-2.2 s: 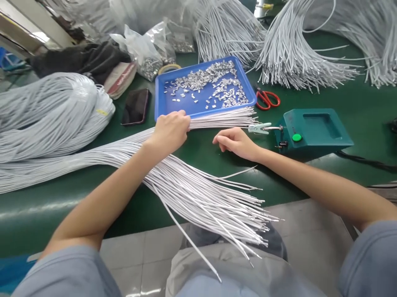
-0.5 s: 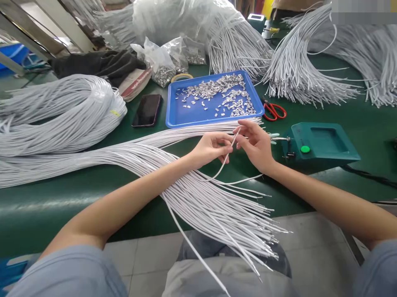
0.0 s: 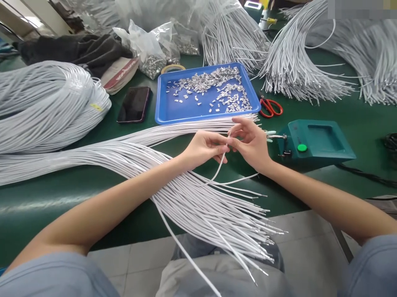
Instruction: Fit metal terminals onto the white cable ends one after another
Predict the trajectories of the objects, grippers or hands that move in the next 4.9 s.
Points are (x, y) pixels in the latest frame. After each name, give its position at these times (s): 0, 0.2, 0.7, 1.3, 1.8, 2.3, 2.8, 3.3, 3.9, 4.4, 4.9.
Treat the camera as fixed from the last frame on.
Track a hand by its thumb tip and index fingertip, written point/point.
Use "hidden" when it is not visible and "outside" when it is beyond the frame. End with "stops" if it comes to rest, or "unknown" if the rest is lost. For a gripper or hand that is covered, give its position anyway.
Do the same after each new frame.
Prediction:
right hand: (226, 141)/(231, 121) (225, 141)/(227, 132) (227, 139)/(232, 139) (229, 137)/(236, 132) (235, 132)/(234, 129) (231, 137)/(234, 144) (232, 136)/(232, 133) (230, 138)/(224, 135) (236, 130)/(231, 131) (227, 140)/(230, 145) (233, 135)/(238, 141)

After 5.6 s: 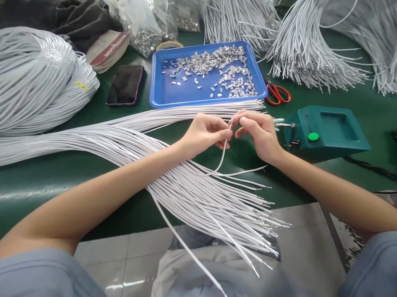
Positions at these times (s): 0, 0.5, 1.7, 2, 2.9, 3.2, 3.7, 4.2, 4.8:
pale green machine clip: (278, 123) (278, 123) hidden hidden (266, 123) (266, 125) (243, 131) (274, 125) (274, 125)
left hand: (245, 136)/(232, 137) (243, 135)/(231, 138) (237, 128)/(232, 139) (236, 132)/(233, 141) (227, 139)/(231, 129) (231, 138)/(231, 129) (233, 137)/(233, 129) (234, 139)/(232, 130) (234, 138)/(234, 124)
right hand: (237, 117)/(234, 132) (232, 125)/(231, 132) (236, 125)/(229, 120) (235, 124)/(234, 132) (273, 130)/(273, 124) (275, 131)/(275, 130) (253, 135)/(258, 138) (263, 114)/(258, 110) (293, 105)/(279, 103)

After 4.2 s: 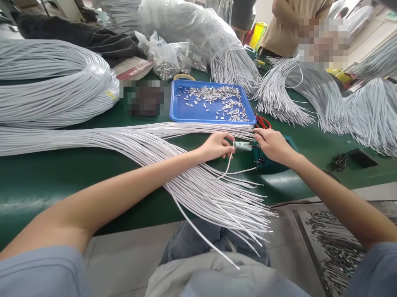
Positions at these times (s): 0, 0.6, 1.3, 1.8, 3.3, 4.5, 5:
white cable: (229, 163) (228, 160) (228, 160) (229, 158) (230, 159) (243, 187) hidden
left hand: (236, 150)/(234, 143) (236, 149)/(236, 139) (239, 148)/(235, 147) (240, 147)/(235, 147) (237, 147)/(235, 148) (233, 186)/(229, 193) (202, 130)/(199, 134)
right hand: (255, 134)/(250, 131) (274, 130)/(265, 129) (234, 141)/(233, 133) (234, 141)/(232, 136) (236, 142)/(233, 136) (256, 133)/(247, 137) (235, 151)/(227, 155)

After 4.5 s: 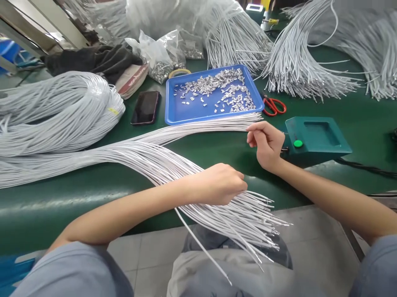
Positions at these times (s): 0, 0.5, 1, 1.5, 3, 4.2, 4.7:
white cable: hidden (206, 122) (225, 124) (258, 194) (230, 163) stops
left hand: (235, 189)/(230, 196) (198, 129)/(197, 133) (218, 127)/(215, 127) (263, 193)/(262, 203) (243, 151)/(235, 150) (243, 150)/(235, 149) (245, 148)/(240, 152)
right hand: (255, 127)/(244, 133) (235, 150)/(225, 155) (231, 153)/(221, 158) (232, 151)/(223, 154) (238, 134)/(235, 133) (238, 138)/(234, 130) (236, 141)/(235, 132)

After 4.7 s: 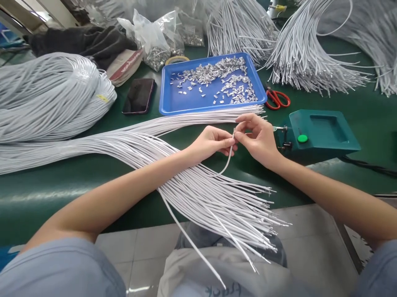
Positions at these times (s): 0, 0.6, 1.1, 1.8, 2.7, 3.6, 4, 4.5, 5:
white cable: (229, 158) (227, 154) (227, 155) (226, 156) (226, 155) (228, 155) (228, 155) (229, 156) (215, 157)
left hand: (245, 141)/(239, 146) (243, 136)/(235, 140) (246, 143)/(235, 143) (245, 142)/(232, 142) (245, 144)/(235, 142) (246, 138)/(237, 145) (246, 139)/(238, 142) (246, 144)/(237, 143) (232, 135)/(229, 145)
right hand: (235, 133)/(235, 123) (237, 131)/(234, 121) (233, 134)/(233, 122) (237, 128)/(234, 116) (232, 132)/(246, 128) (243, 128)/(240, 116) (241, 130)/(237, 118) (233, 132)/(233, 122) (239, 137)/(238, 126)

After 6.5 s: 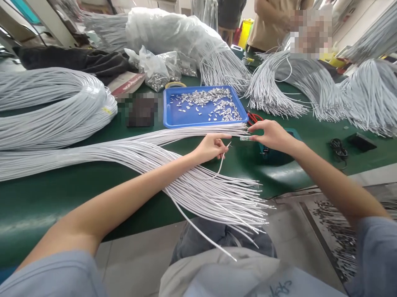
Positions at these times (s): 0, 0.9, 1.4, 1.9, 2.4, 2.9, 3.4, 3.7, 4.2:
white cable: (221, 163) (223, 160) (223, 164) (221, 164) (235, 181) hidden hidden hidden hidden
white cable: hidden hidden hidden hidden hidden hidden (206, 130) (211, 132) (257, 167)
pale green machine clip: (246, 138) (234, 145) (242, 144) stops
left hand: (230, 151)/(233, 141) (228, 150)/(227, 143) (230, 152)/(228, 145) (228, 152)/(228, 144) (232, 182)/(236, 185) (213, 149)/(203, 155) (197, 133)/(195, 139) (204, 133)/(208, 135) (254, 171)/(251, 178)
right hand: (249, 139)/(245, 135) (239, 149)/(241, 148) (241, 137)/(239, 137) (253, 131)/(247, 130) (234, 146)/(226, 151) (215, 153)/(209, 154) (217, 154)/(210, 157) (216, 154)/(209, 158) (216, 157)/(213, 160)

